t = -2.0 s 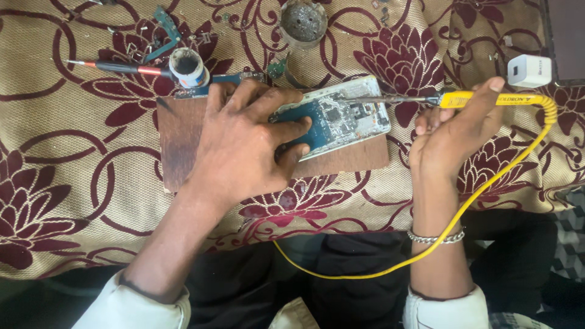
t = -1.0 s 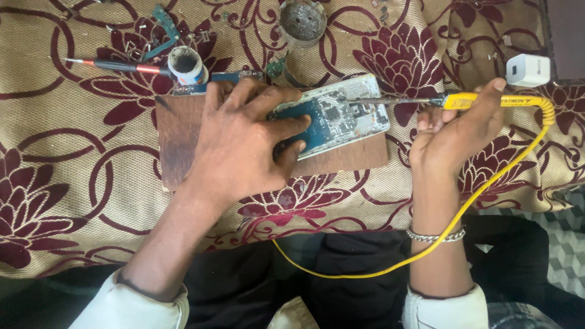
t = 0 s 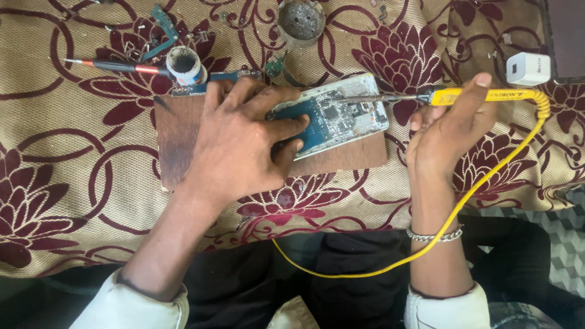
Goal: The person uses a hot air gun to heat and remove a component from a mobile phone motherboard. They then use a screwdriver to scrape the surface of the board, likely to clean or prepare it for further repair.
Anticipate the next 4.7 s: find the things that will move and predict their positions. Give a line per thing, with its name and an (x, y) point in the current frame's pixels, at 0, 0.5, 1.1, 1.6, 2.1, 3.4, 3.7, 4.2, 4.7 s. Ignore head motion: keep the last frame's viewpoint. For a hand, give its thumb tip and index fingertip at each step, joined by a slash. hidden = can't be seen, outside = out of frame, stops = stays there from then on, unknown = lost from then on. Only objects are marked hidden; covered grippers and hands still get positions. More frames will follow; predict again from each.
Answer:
yellow soldering iron: (441, 97) (460, 103) (480, 84) (456, 38) (466, 38) (457, 35) (452, 34) (445, 35) (461, 41)
left hand: (293, 146)/(298, 128) (310, 165)/(297, 101) (304, 154)/(288, 97) (297, 147)/(287, 96) (295, 145)/(285, 94) (297, 142)/(289, 93) (298, 142)/(293, 96) stops
right hand: (493, 80)/(461, 101) (518, 97)/(485, 89) (500, 95)/(478, 93) (514, 13)/(471, 19) (523, 20)/(488, 24) (501, 7)/(471, 24) (495, 10)/(463, 27) (485, 10)/(456, 26) (505, 14)/(469, 29)

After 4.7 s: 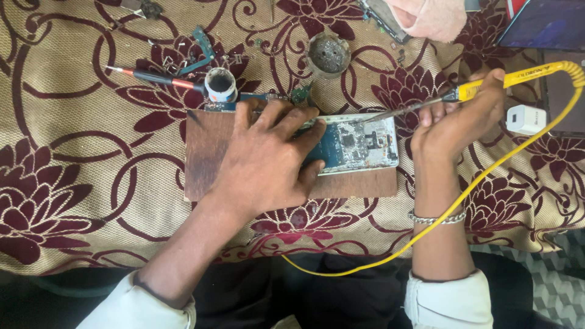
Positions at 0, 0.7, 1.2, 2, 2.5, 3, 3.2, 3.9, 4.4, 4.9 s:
yellow soldering iron: (467, 91) (468, 91) (465, 88) (450, 83) (450, 83) (458, 90) (462, 90) (458, 90) (463, 89) (458, 91)
right hand: (507, 75)/(475, 82) (507, 77)/(485, 77) (503, 70)/(471, 82) (488, 67)/(454, 77) (491, 67)/(455, 78) (497, 71)/(466, 81) (500, 73)/(470, 83) (495, 71)/(468, 80) (502, 73)/(469, 79) (496, 71)/(466, 81)

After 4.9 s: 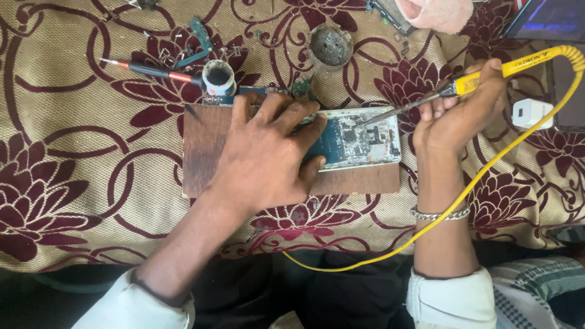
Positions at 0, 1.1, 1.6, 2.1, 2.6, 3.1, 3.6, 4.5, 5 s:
right hand: (504, 65)/(473, 75) (497, 64)/(469, 74) (493, 63)/(463, 70) (496, 64)/(461, 74) (505, 66)/(469, 73) (495, 66)/(468, 77) (484, 64)/(466, 75) (492, 68)/(475, 71) (492, 68)/(474, 71)

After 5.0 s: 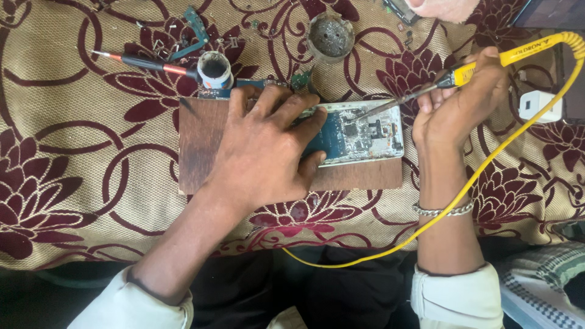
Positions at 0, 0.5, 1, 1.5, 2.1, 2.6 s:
yellow soldering iron: (462, 76) (467, 73) (460, 70) (466, 72) (461, 75) (449, 71)
right hand: (497, 56)/(479, 60) (501, 52)/(472, 60) (500, 50)/(468, 60) (503, 52)/(474, 60) (496, 60)/(473, 66) (476, 58)/(463, 56)

